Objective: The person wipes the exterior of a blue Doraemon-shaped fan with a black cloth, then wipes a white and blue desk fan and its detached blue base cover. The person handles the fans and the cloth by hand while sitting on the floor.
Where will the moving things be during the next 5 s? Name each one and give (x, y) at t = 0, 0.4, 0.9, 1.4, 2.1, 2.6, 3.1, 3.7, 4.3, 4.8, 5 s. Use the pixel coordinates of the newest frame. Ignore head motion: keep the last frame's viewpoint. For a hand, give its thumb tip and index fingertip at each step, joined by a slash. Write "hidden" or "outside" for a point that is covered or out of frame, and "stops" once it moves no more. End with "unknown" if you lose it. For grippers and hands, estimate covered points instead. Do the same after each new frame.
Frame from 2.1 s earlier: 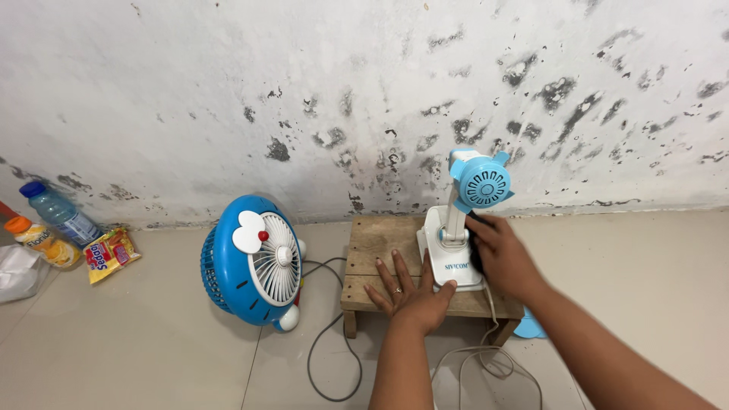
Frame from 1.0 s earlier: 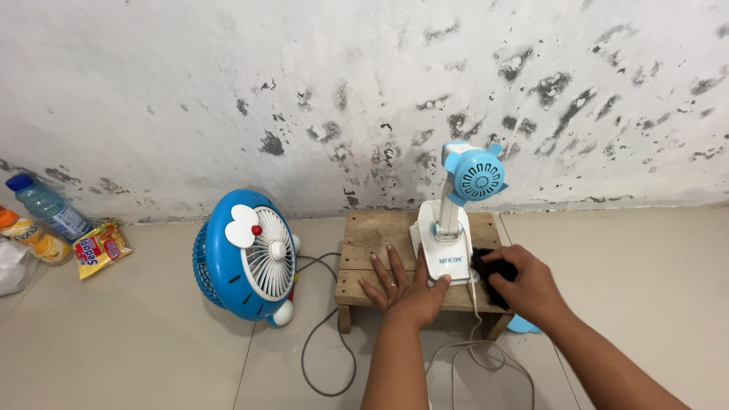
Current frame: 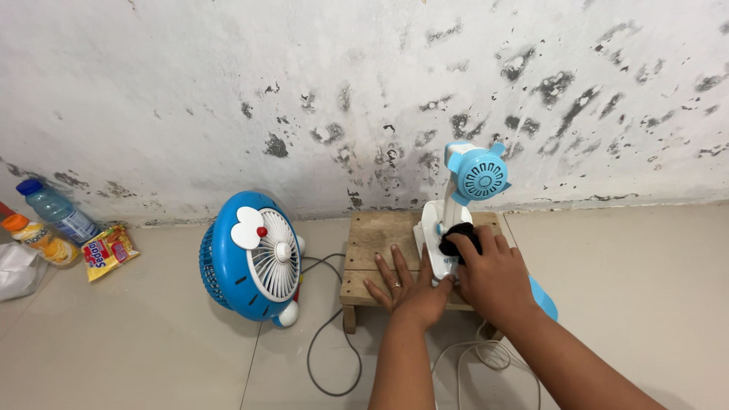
black cloth: (458, 239) (484, 247) (414, 205) (470, 234) (472, 230) (503, 266) (482, 268) (468, 269) (480, 258) (535, 244) (502, 275)
right hand: (466, 271)/(456, 239) (485, 254)/(491, 239) (435, 251)/(419, 213) (482, 237)/(475, 221) (477, 236)/(473, 214) (518, 268)/(512, 253) (496, 293)/(484, 273) (496, 304)/(481, 291) (486, 299)/(488, 288) (532, 271)/(536, 261) (518, 292)/(512, 285)

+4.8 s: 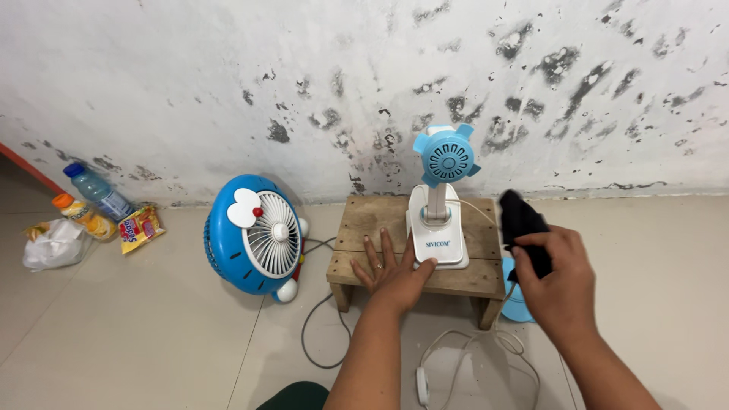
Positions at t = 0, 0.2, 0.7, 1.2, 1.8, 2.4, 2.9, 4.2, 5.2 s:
black cloth: (523, 230) (491, 262) (467, 245) stops
stack of light blue fan blades: (515, 296) (515, 296) (515, 296) (515, 296) (515, 296) (515, 296) (515, 296) (524, 293) (558, 235)
single light blue fan blade: hidden hidden hidden (524, 286) (546, 272) (546, 165) (519, 212) hidden hidden
left hand: (434, 263)/(412, 232) (434, 264)/(412, 234) (431, 265)/(411, 233) (433, 266)/(411, 235) (431, 265)/(410, 235) (433, 265)/(411, 235) (433, 267)/(401, 228) (369, 266)/(353, 240) (420, 269)/(436, 265)
right hand: (517, 257)/(522, 247) (504, 279)/(499, 271) (474, 310)/(444, 287) (528, 287)/(558, 276) (562, 271)/(567, 271) (578, 171)/(570, 165) (543, 220)/(540, 213) (520, 296)/(549, 284) (564, 245)/(591, 228)

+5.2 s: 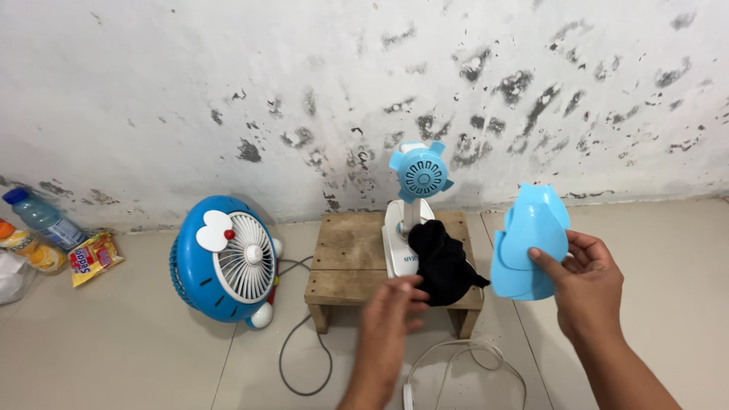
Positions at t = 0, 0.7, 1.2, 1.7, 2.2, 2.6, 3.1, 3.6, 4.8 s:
black cloth: (443, 265) (443, 265) (443, 265) (426, 260) (405, 279) (426, 303) (407, 317) (417, 293) (417, 292)
stack of light blue fan blades: (531, 245) (407, 285) (406, 298) (378, 287) (406, 295) (392, 277) (407, 277) (410, 275) (416, 293)
left hand: (402, 285)/(417, 279) (344, 275)/(398, 271) (392, 305)/(376, 280) (367, 296)/(360, 276) (404, 303)/(399, 281) (378, 285)/(377, 271) (394, 289)/(393, 272) (403, 291)/(396, 267) (412, 309)/(408, 279)
right hand: (536, 255)/(560, 238) (425, 308)/(455, 256) (450, 296)/(451, 264) (449, 284)/(437, 261) (441, 306)/(416, 270) (445, 319)/(440, 296) (417, 327)/(410, 298) (435, 300)/(432, 274) (431, 311)/(425, 284)

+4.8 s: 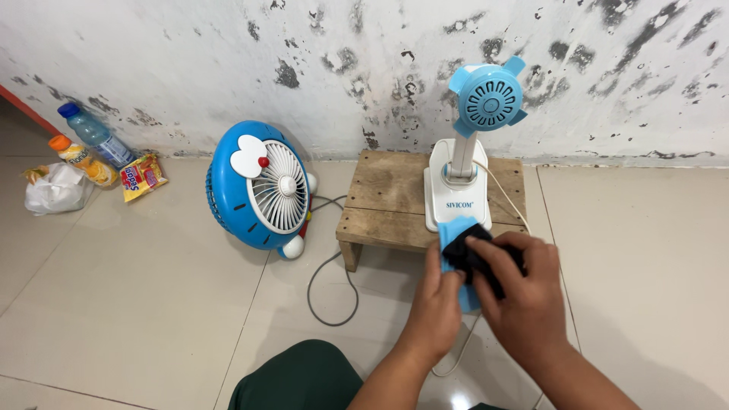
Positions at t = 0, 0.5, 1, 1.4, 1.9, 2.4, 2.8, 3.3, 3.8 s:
black cloth: (475, 253) (480, 258) (509, 266) (504, 274) (497, 284) (461, 256) (460, 265) (497, 256) (491, 242)
stack of light blue fan blades: (458, 251) (447, 247) (430, 239) (425, 234) (449, 241) (448, 242) (445, 242) (472, 253) (461, 260)
left hand: (455, 269)/(451, 235) (439, 263)/(432, 234) (412, 244)/(406, 221) (413, 244)/(406, 224) (425, 249)/(428, 224) (441, 260)/(435, 224) (431, 262)/(422, 222) (459, 276)/(451, 234) (452, 268)/(446, 229)
right hand: (478, 274)/(475, 242) (480, 278)/(480, 245) (515, 265)/(509, 249) (482, 260)/(500, 262) (482, 266)/(485, 268) (473, 282)/(452, 247) (463, 297)/(446, 266) (489, 259)/(500, 235) (478, 267)/(474, 222)

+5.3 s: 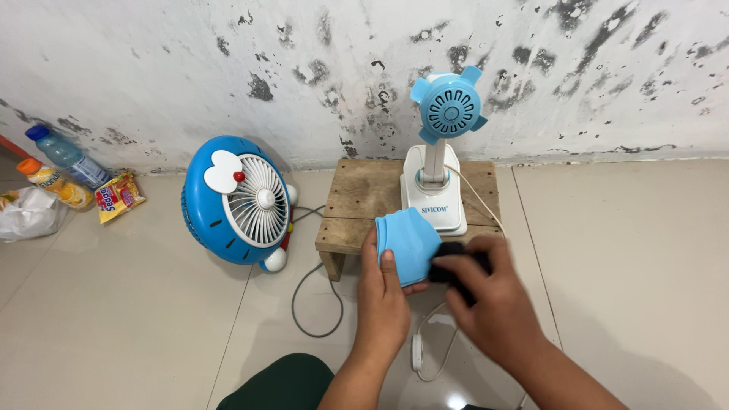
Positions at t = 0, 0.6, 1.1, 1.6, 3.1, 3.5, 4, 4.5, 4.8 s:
black cloth: (458, 266) (514, 271) (482, 297) (448, 244) (445, 247) (422, 265) (480, 294) (501, 277) (474, 306)
stack of light blue fan blades: (408, 246) (418, 252) (431, 260) (439, 267) (429, 259) (402, 240) (430, 251) (421, 246) (427, 253)
left hand: (386, 250)/(384, 226) (397, 250)/(401, 237) (408, 254)/(410, 236) (427, 265)/(428, 236) (415, 262)/(414, 234) (378, 245)/(377, 223) (411, 253)/(397, 222) (401, 248)/(407, 234) (406, 252)/(404, 231)
right hand: (452, 288)/(446, 259) (496, 238)/(507, 242) (468, 251)/(459, 262) (449, 274)/(441, 237) (454, 281)/(433, 251) (439, 304)/(414, 273) (453, 264)/(465, 264) (484, 242)/(493, 247) (459, 256)/(451, 266)

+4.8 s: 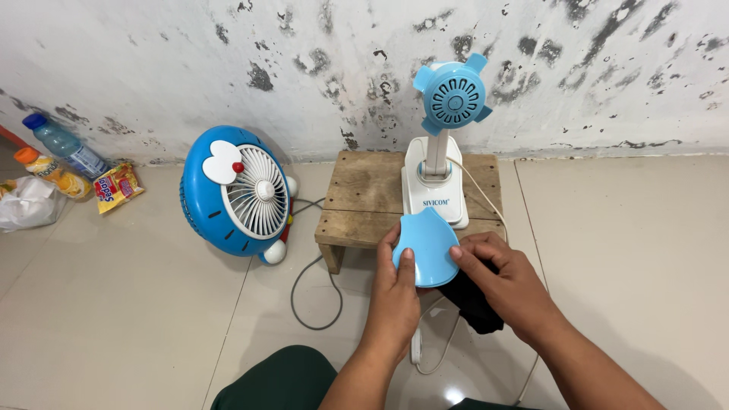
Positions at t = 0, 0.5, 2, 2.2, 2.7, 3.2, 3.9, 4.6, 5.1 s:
black cloth: (474, 301) (483, 236) (488, 231) (440, 250) (480, 272) (495, 277) (486, 278) (461, 233) (467, 222)
stack of light blue fan blades: (426, 247) (427, 243) (437, 250) (421, 236) (426, 243) (421, 246) (424, 247) (431, 248) (446, 261)
left hand: (405, 246)/(403, 225) (406, 244)/(413, 229) (417, 251)/(422, 226) (406, 248)/(411, 227) (408, 244)/(407, 221) (403, 242)/(406, 223) (403, 248)/(406, 226) (412, 253)/(411, 219) (431, 265)/(435, 226)
right hand: (459, 251)/(450, 260) (486, 247)/(480, 219) (479, 247)/(469, 220) (437, 293)/(420, 263) (454, 261)/(468, 257) (485, 236)/(493, 237) (475, 243)/(476, 241) (464, 267)/(446, 235) (459, 258)/(448, 231)

